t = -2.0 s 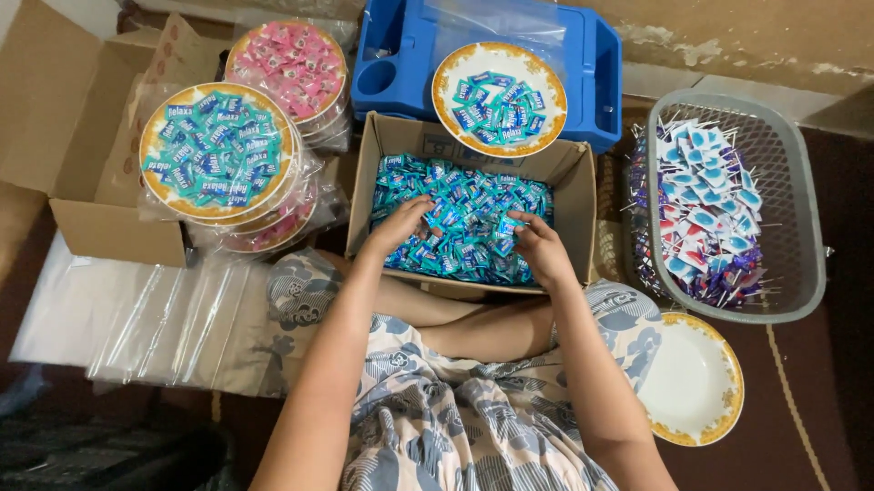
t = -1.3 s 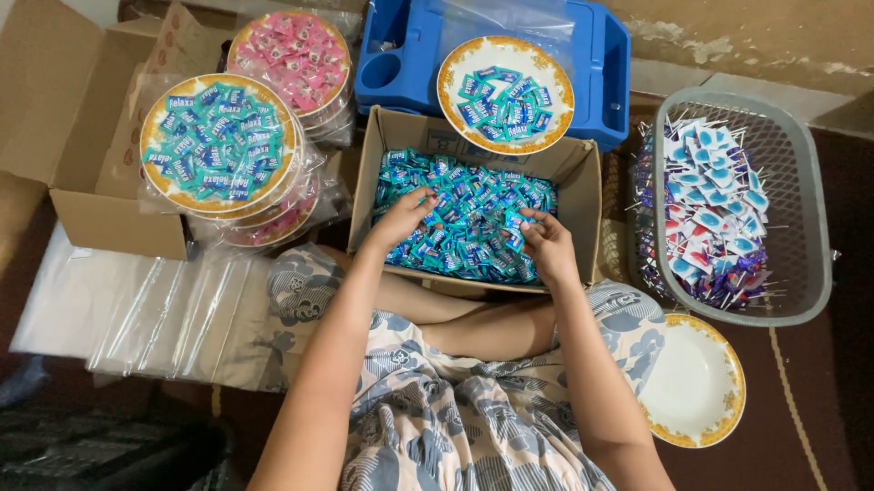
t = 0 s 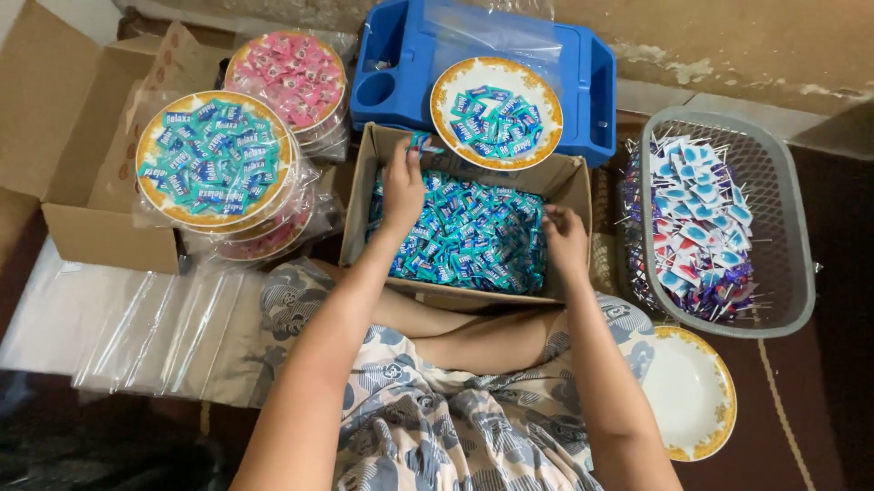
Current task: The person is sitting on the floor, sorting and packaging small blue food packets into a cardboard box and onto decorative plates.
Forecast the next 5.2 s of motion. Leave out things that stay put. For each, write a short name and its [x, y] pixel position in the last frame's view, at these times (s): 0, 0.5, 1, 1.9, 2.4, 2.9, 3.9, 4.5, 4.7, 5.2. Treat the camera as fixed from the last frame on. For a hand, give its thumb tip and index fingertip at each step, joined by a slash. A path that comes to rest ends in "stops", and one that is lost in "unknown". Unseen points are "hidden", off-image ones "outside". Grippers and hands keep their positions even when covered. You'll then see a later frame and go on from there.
handful of blue candy packets: hidden hidden hidden [515, 235] [522, 231] [525, 226] [524, 228] [514, 217] [514, 172] hidden
left hand: [410, 151]/[417, 143] [462, 156]/[460, 130] [437, 272]/[438, 232] [430, 218]/[429, 200] [438, 206]/[429, 197] [431, 201]/[432, 192] [434, 219]/[440, 209] [429, 223]/[440, 213] stops
right hand: [541, 217]/[546, 208] [521, 241]/[525, 228] [498, 290]/[489, 261] [527, 225]/[518, 213] [538, 222]/[528, 214] [533, 239]/[528, 210] [529, 239]/[527, 207] [518, 220]/[510, 212] [515, 170]/[506, 160] [548, 163]/[556, 143]

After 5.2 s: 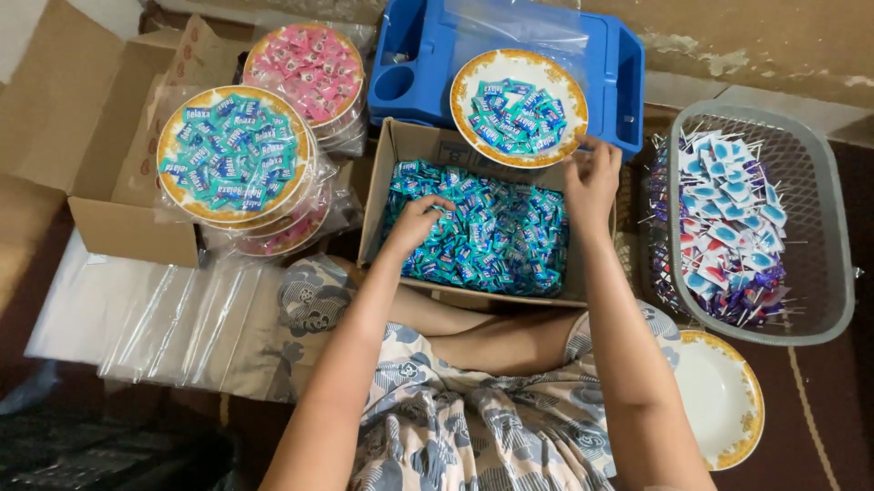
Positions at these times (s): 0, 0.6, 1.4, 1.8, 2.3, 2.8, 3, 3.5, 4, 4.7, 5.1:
handful of blue candy packets: [437, 211] [480, 162] hidden hidden hidden hidden hidden hidden hidden hidden hidden
handful of blue candy packets: hidden hidden hidden hidden [515, 254] [520, 236] [518, 242] [520, 246] [528, 241] hidden hidden
handful of blue candy packets: hidden hidden hidden hidden [452, 226] [451, 215] [450, 218] [448, 219] [442, 214] [433, 205] [432, 199]
left hand: [436, 220]/[456, 211] [475, 167]/[494, 161] [441, 152]/[442, 142] [450, 277]/[458, 234] [453, 235]/[465, 204] [449, 220]/[455, 187] [451, 216]/[454, 199] [448, 210]/[453, 204] [447, 202]/[447, 201] [440, 201]/[444, 202] [435, 193]/[440, 190]
right hand: [567, 161]/[576, 140] [540, 238]/[542, 226] [524, 264]/[528, 243] [517, 293]/[512, 265] [518, 255]/[512, 228] [525, 247]/[513, 221] [526, 251]/[512, 223] [531, 244]/[516, 223] [535, 253]/[528, 222] [575, 103]/[583, 78] [590, 175]/[593, 162]

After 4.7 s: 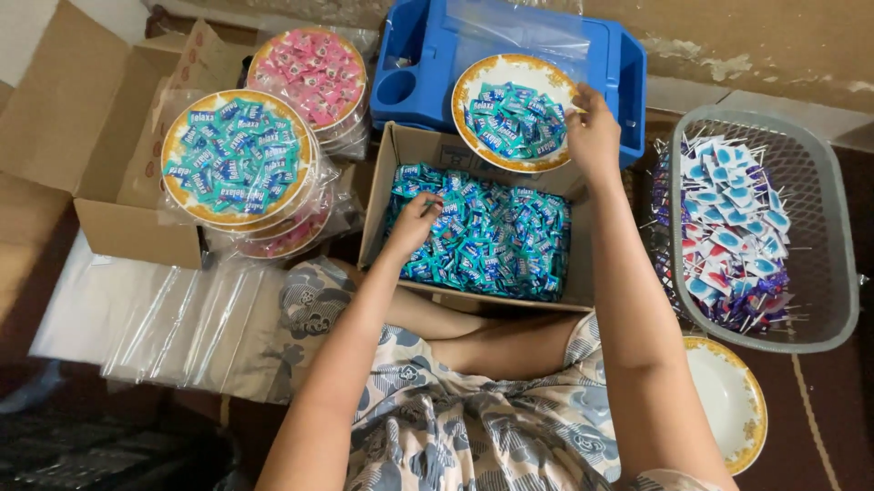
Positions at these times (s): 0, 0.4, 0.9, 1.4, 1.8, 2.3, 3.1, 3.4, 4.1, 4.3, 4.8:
handful of blue candy packets: [432, 209] [431, 203] [491, 108] hidden hidden hidden hidden hidden hidden hidden hidden
handful of blue candy packets: hidden hidden hidden hidden hidden [527, 238] [537, 237] [546, 207] hidden hidden hidden
handful of blue candy packets: hidden hidden hidden hidden hidden [453, 214] [447, 218] [444, 219] [477, 169] [495, 126] hidden
left hand: [438, 205]/[443, 205] [434, 197]/[439, 194] [499, 98]/[483, 77] [454, 225]/[449, 202] [449, 260]/[461, 244] [446, 224]/[459, 187] [446, 216]/[457, 200] [447, 218]/[448, 210] [480, 171]/[482, 164] [506, 126]/[506, 110] [445, 216]/[450, 193]
right hand: [573, 109]/[581, 85] [588, 181]/[591, 167] [569, 223]/[568, 215] [516, 266]/[527, 229] [509, 291]/[507, 277] [528, 231]/[532, 202] [546, 222]/[537, 226] [549, 195]/[544, 194] [594, 161]/[592, 150] [570, 186]/[566, 176] [504, 258]/[511, 227]

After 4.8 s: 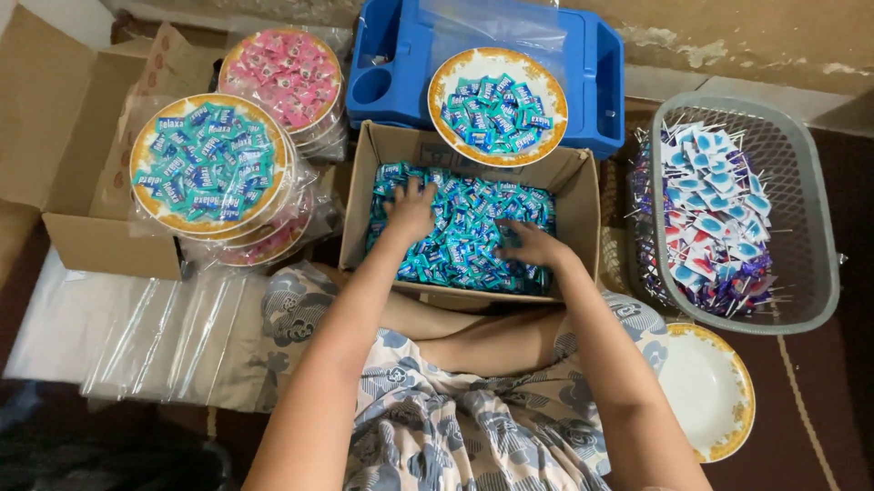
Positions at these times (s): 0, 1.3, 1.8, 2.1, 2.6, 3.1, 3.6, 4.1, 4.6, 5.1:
handful of blue candy packets: hidden [504, 239] [511, 228] [502, 235] [504, 233] [510, 232] [506, 226] [525, 107] hidden hidden
handful of blue candy packets: hidden [442, 216] [437, 209] [439, 212] [431, 214] [434, 207] [435, 209] [430, 210] [437, 199] [469, 116]
left hand: [430, 214]/[433, 191] [438, 214]/[449, 207] [436, 215]/[442, 185] [435, 214]/[432, 194] [432, 215]/[444, 199] [432, 213]/[442, 184] [429, 199]/[436, 187] [435, 209]/[446, 198] [434, 202]/[438, 175] [466, 121]/[480, 103]
right hand: [490, 254]/[496, 222] [515, 219]/[482, 215] [501, 228]/[502, 210] [514, 227]/[498, 213] [525, 215]/[499, 207] [505, 234]/[501, 227] [526, 214]/[505, 202] [526, 100]/[542, 74] [571, 165]/[568, 148] [531, 216]/[522, 211]

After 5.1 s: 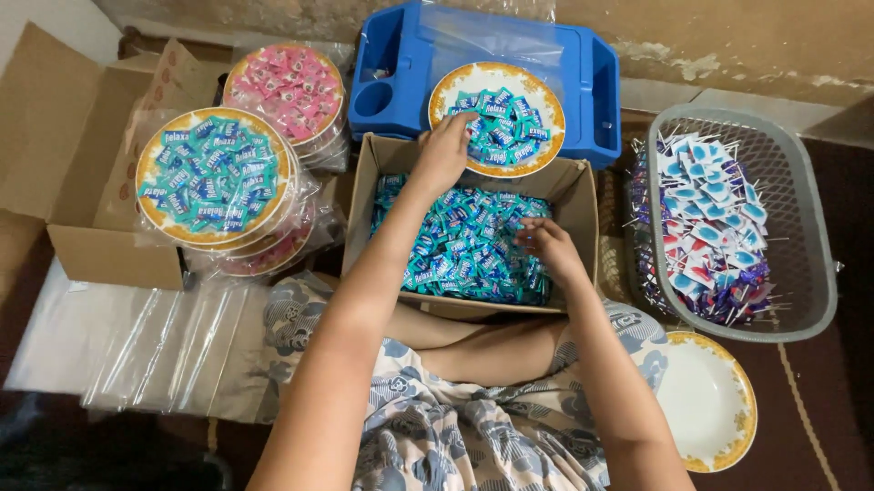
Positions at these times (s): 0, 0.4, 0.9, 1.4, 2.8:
handful of blue candy packets: hidden hidden hidden [440, 222] [439, 242]
left hand: [466, 134]/[479, 116] [434, 184]/[432, 176] [446, 262]/[449, 243] [441, 209]/[430, 204] [434, 228]/[442, 223]
right hand: [530, 226]/[522, 221] [494, 266]/[498, 233] [495, 293]/[482, 273] [518, 243]/[512, 220] [530, 244]/[519, 221]

